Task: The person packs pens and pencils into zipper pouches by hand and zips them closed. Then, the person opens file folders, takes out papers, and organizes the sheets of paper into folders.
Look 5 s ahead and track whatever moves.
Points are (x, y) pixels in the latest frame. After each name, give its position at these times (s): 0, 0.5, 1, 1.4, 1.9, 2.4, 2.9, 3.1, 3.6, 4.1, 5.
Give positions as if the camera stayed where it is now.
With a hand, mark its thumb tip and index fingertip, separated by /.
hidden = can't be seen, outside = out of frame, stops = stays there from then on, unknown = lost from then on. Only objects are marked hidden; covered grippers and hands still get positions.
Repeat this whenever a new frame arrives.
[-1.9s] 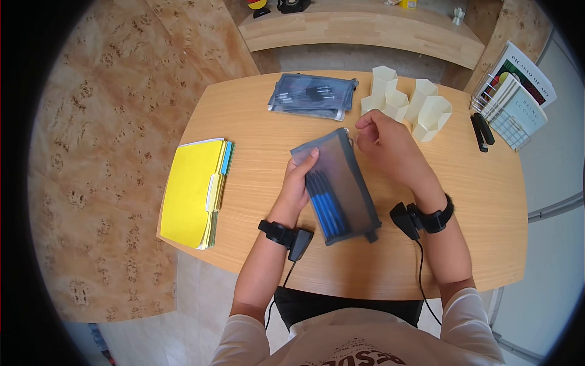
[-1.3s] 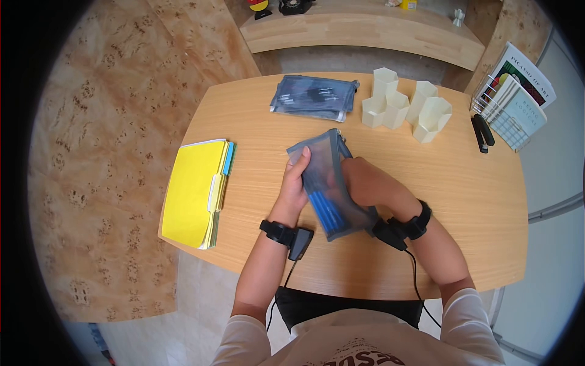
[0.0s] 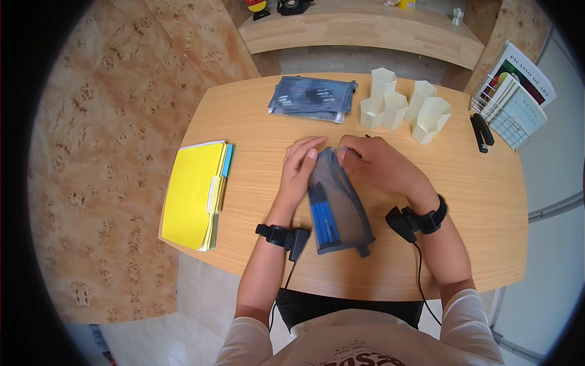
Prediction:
gray mesh pouch of blue pens: (337, 201) (324, 190) (311, 172) (316, 169) (235, 106) (235, 127) stops
gray mesh pouch of black pens: (313, 96) (313, 96) (313, 96) (313, 96) (313, 96) (298, 98) (304, 85) (304, 85) (254, 123) (249, 130) (249, 130)
gray mesh pouch of red pencils: hidden hidden hidden hidden hidden hidden (291, 96) (293, 96) (281, 116) (268, 140) (268, 140)
white-trimmed mesh pouch of black pens: hidden hidden hidden hidden hidden hidden (277, 116) (277, 116) (277, 116) (290, 122) (305, 119)
left hand: (319, 151)/(321, 143) (285, 142)/(293, 141) (266, 139)/(273, 138) (279, 136)/(286, 136) (262, 143)/(265, 143) (265, 143)/(270, 143) (264, 140)/(270, 142) (266, 141)/(272, 142) (261, 146)/(261, 145) (263, 144)/(264, 144) (281, 141)/(285, 141)
right hand: (346, 154)/(347, 157) (352, 177)/(357, 183) (394, 194)/(398, 198) (347, 197)/(347, 172) (257, 100)/(257, 99) (302, 106)/(303, 84) (312, 92)/(320, 88) (314, 93)/(322, 91) (245, 116)/(257, 108) (300, 118)/(308, 104) (326, 110)/(333, 107)

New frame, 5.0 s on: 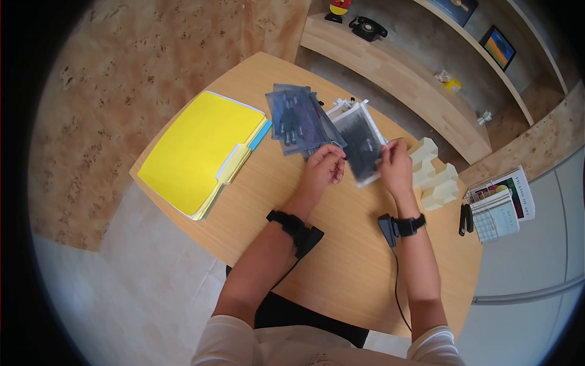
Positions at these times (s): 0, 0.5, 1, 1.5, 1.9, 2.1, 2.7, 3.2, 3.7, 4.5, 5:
black pen: (405, 199) (405, 199) (405, 199) (405, 199) (405, 199) (405, 196) (422, 171) (428, 168) (401, 175) hidden hidden
white-trimmed mesh pouch of black pens: (362, 145) (358, 170) (371, 194) (356, 168) (346, 161) (351, 165) (360, 180) (359, 187) (365, 188) (359, 168) (361, 174)
left hand: (334, 151)/(337, 154) (342, 169)/(354, 172) (354, 187)/(359, 177) (343, 162)/(345, 158) (336, 151)/(341, 149) (340, 156)/(346, 155) (351, 173)/(357, 168) (351, 175)/(358, 171) (357, 174)/(369, 172) (340, 156)/(356, 155) (356, 176)/(353, 164)
right hand: (382, 148)/(387, 148) (371, 196)/(380, 193) (407, 180)/(410, 165) (391, 208)/(389, 211) (409, 211)/(408, 217) (410, 202)/(414, 207) (418, 174)/(418, 174) (425, 171)/(424, 166) (397, 184)/(397, 184) (388, 211)/(387, 209) (393, 218)/(389, 222)

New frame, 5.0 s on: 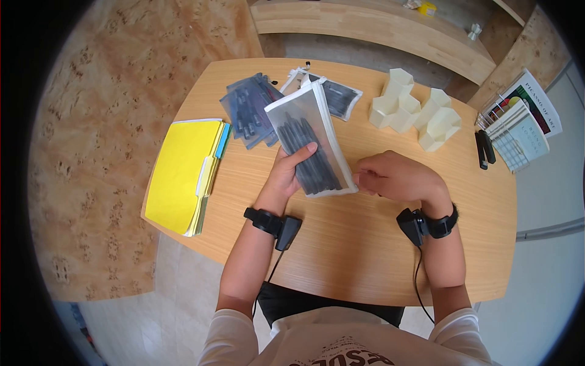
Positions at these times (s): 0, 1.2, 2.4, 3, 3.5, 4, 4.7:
gray mesh pouch of black pens: (250, 112) (250, 112) (234, 117) (318, 72) (291, 132) (285, 130) (296, 127)
white-trimmed mesh pouch of black pens: (311, 141) (337, 164) (293, 152) (314, 144) (253, 117) (240, 120) (275, 101)
left hand: (311, 144)/(309, 132) (336, 171)/(339, 153) (285, 154)/(298, 131) (293, 127)/(317, 126) (286, 129)/(288, 118) (290, 139)/(281, 116) (306, 154)/(302, 126)
right hand: (363, 179)/(365, 184) (393, 110)/(382, 118) (277, 101)/(273, 104) (348, 69)/(365, 71) (323, 120)/(337, 118) (297, 97)/(306, 82) (312, 95)/(316, 81)

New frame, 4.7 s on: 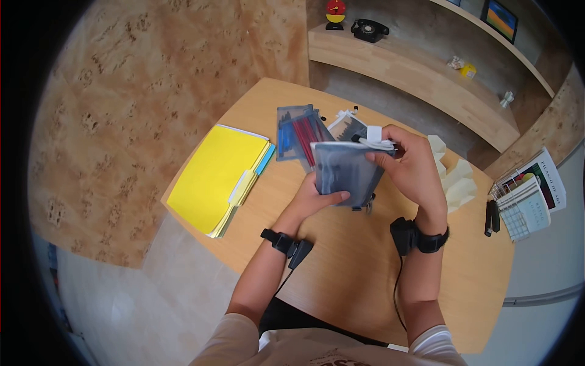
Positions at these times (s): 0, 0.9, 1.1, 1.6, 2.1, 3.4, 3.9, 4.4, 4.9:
gray mesh pouch of blue pens: (291, 133) (291, 133) (291, 133) (291, 133) (291, 133) (291, 133) (300, 139) (392, 130) (325, 147)
gray mesh pouch of black pens: (348, 175) (280, 151) (285, 151) (312, 153) (311, 170) (357, 203) (344, 195) hidden hidden
gray mesh pouch of red pencils: (310, 135) (312, 140) (313, 139) (369, 138) (330, 144) (342, 190) (326, 183) (337, 171) (303, 166)
white-trimmed mesh pouch of black pens: (334, 145) (287, 139) (293, 138) (344, 159) hidden (377, 199) (359, 182) hidden hidden
left hand: (345, 196)/(346, 170) (289, 165)/(305, 155) (289, 165)/(302, 152) (316, 165)/(326, 160) (316, 163)/(320, 155) (328, 187)/(347, 185) (311, 177)/(334, 172) (327, 165)/(342, 166) (296, 150)/(322, 148)
right hand: (371, 154)/(377, 143) (329, 162)/(344, 149) (330, 166)/(342, 164) (407, 122)/(402, 127) (357, 138)/(363, 141) (328, 152)/(325, 149) (348, 146)/(340, 140) (421, 136)/(429, 141) (357, 152)/(369, 153)

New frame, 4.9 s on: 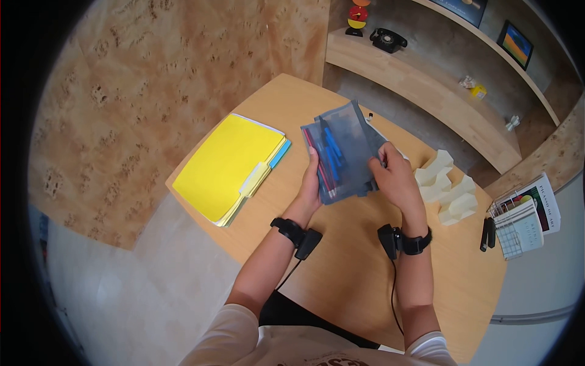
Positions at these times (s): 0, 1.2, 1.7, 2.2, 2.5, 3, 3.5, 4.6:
gray mesh pouch of blue pens: (346, 148) (370, 178) (368, 175) (366, 172) (365, 170) (319, 152) (324, 150) (335, 153)
gray mesh pouch of red pencils: (318, 165) (341, 169) (337, 165) (359, 153) (339, 157) hidden hidden hidden
white-trimmed mesh pouch of black pens: hidden (363, 134) (361, 140) (358, 146) (349, 140) (337, 132) (346, 130) hidden
white-trimmed mesh pouch of black pens: (376, 137) (376, 137) (376, 137) (376, 137) (376, 137) (378, 144) (374, 160) (395, 146)
left hand: (314, 148)/(337, 150) (357, 190)/(348, 156) (359, 195)/(349, 156) (369, 195)/(339, 141) (360, 189)/(351, 157) (324, 166)/(334, 157) (328, 164)/(334, 154) (344, 170)/(334, 150)
right hand: (375, 157)/(386, 159) (374, 183)/(371, 153) (370, 181)/(368, 153) (367, 191)/(363, 161) (365, 184)/(364, 158) (375, 159)/(387, 141) (369, 183)/(375, 170) (402, 152)/(407, 140)

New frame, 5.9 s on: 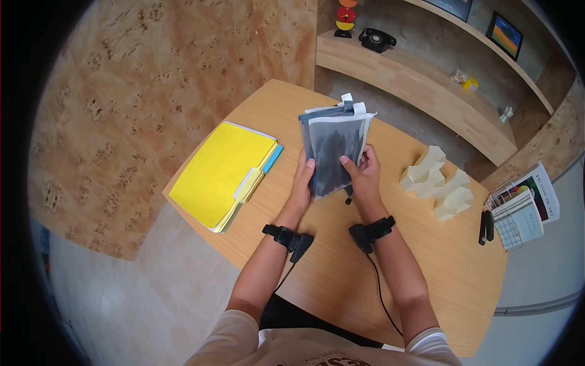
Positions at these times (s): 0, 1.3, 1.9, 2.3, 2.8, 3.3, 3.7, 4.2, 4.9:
gray mesh pouch of blue pens: (309, 145) (304, 122) (329, 137) (328, 137) (330, 137) (330, 137) (330, 137) (330, 137) hidden
white-trimmed mesh pouch of black pens: (336, 154) (324, 156) (334, 126) (333, 125) (337, 125) (337, 125) (337, 125) (337, 125) hidden
stack of yellow and blue file folders: (225, 176) (225, 176) (225, 176) (225, 176) (225, 176) (225, 176) (221, 168) (227, 172) (306, 181)
left hand: (322, 165)/(314, 144) (332, 162)/(323, 148) (332, 163)/(330, 154) (331, 163)/(328, 153) (328, 164)/(330, 152) (258, 155)/(258, 146) (203, 151)/(191, 155) (212, 166)/(205, 169) (269, 200)/(261, 182)
right hand: (341, 156)/(350, 149) (340, 138)/(347, 142) (332, 113)/(342, 120) (332, 108)/(342, 114) (364, 138)/(359, 144) (376, 221)/(370, 227) (369, 226)/(365, 231) (370, 228)/(365, 233) (337, 259)/(352, 218)

